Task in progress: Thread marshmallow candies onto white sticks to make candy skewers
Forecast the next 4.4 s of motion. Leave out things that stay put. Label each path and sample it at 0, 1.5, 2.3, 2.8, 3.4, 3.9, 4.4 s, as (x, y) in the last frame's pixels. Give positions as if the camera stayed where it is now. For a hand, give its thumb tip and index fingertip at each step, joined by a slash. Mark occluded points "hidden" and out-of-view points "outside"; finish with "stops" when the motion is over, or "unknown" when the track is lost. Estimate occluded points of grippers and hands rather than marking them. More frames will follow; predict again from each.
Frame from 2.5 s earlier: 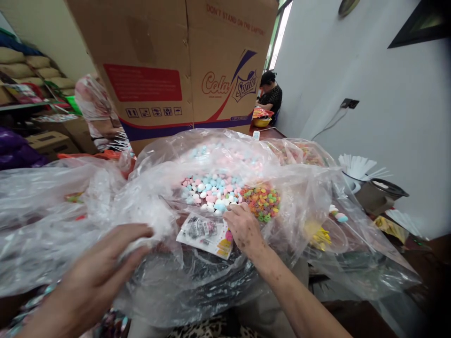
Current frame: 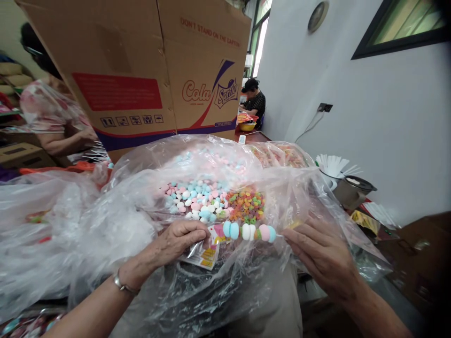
marshmallow candy skewer: (245, 232) (242, 235) (242, 234) (238, 241) (234, 243) (231, 240) (225, 234)
right hand: (291, 240)/(280, 236) (285, 235)/(276, 236) (283, 237)/(277, 237) (278, 239)/(271, 239) (272, 240)/(266, 244) (269, 240)/(266, 249) (258, 228)/(255, 235)

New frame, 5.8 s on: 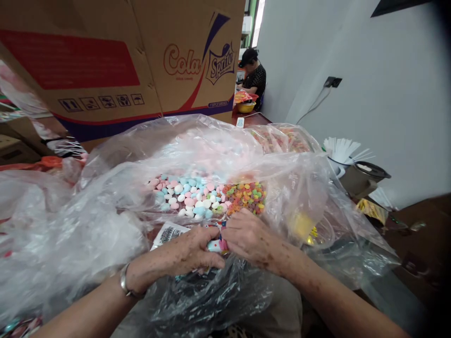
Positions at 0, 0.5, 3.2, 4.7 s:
marshmallow candy skewer: (217, 246) (208, 240) (185, 233) (208, 254)
printed clear candy wrapper: (216, 246) (208, 240) (185, 233) (206, 258)
left hand: (228, 264)/(225, 254) (223, 221)/(217, 240) (197, 218)/(188, 229) (221, 232)/(217, 233)
right hand: (225, 237)/(230, 244) (228, 218)/(227, 221) unknown

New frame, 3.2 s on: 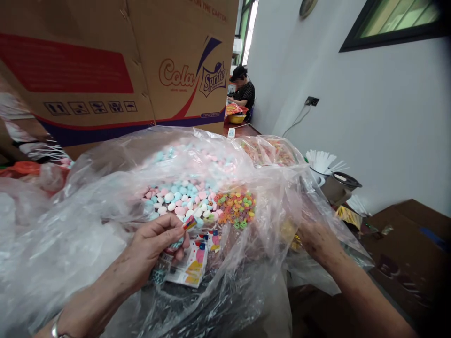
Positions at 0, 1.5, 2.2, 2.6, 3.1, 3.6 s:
marshmallow candy skewer: (176, 243) (202, 263) (185, 279) (186, 281) (195, 254) (203, 229)
printed clear candy wrapper: (176, 243) (200, 268) (184, 281) (185, 281) (194, 254) (203, 229)
left hand: (189, 227)/(180, 238) (213, 241)/(209, 242) (213, 252)/(212, 255) (210, 281)/(216, 284) (211, 257)/(215, 259) (191, 201)/(208, 217)

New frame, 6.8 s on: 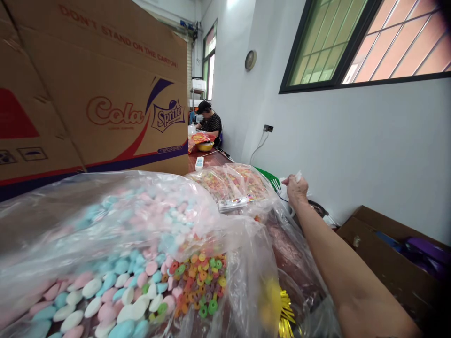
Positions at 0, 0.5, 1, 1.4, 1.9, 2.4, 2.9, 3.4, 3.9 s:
bunch of white sticks: (292, 179) (255, 215) outside outside hidden outside outside outside outside

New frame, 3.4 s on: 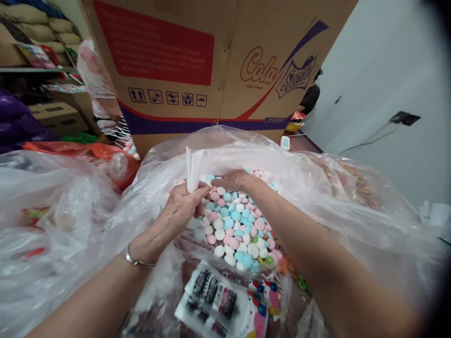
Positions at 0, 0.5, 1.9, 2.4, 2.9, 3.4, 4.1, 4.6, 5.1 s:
bunch of white sticks: (193, 178) (212, 205) outside (210, 289) (215, 290) (230, 299) (223, 290) (215, 300) (208, 307)
left hand: (211, 188)/(210, 196) (232, 200)/(221, 213) outside (249, 312)/(243, 307) (239, 302)/(234, 300) (258, 316)/(251, 315) (248, 303)/(241, 327) (249, 316)/outside (241, 317)/outside

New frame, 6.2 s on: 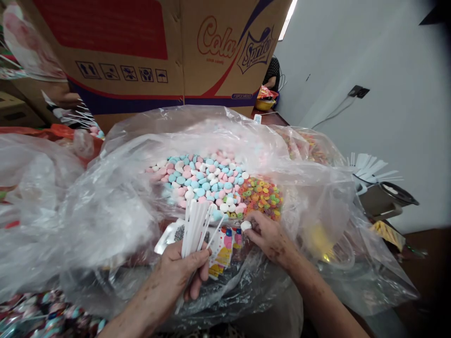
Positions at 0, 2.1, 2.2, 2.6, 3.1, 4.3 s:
bunch of white sticks: (194, 238) hidden hidden (218, 250) (212, 240) (225, 246)
white marshmallow: (246, 226) (243, 231) (242, 233) (242, 235) (228, 241) (237, 251)
right hand: (249, 228)/(246, 227) (245, 235)/(236, 222) (246, 238)/(236, 224) (249, 242)/(237, 225) (254, 237)/(245, 224) (259, 229)/(259, 225)

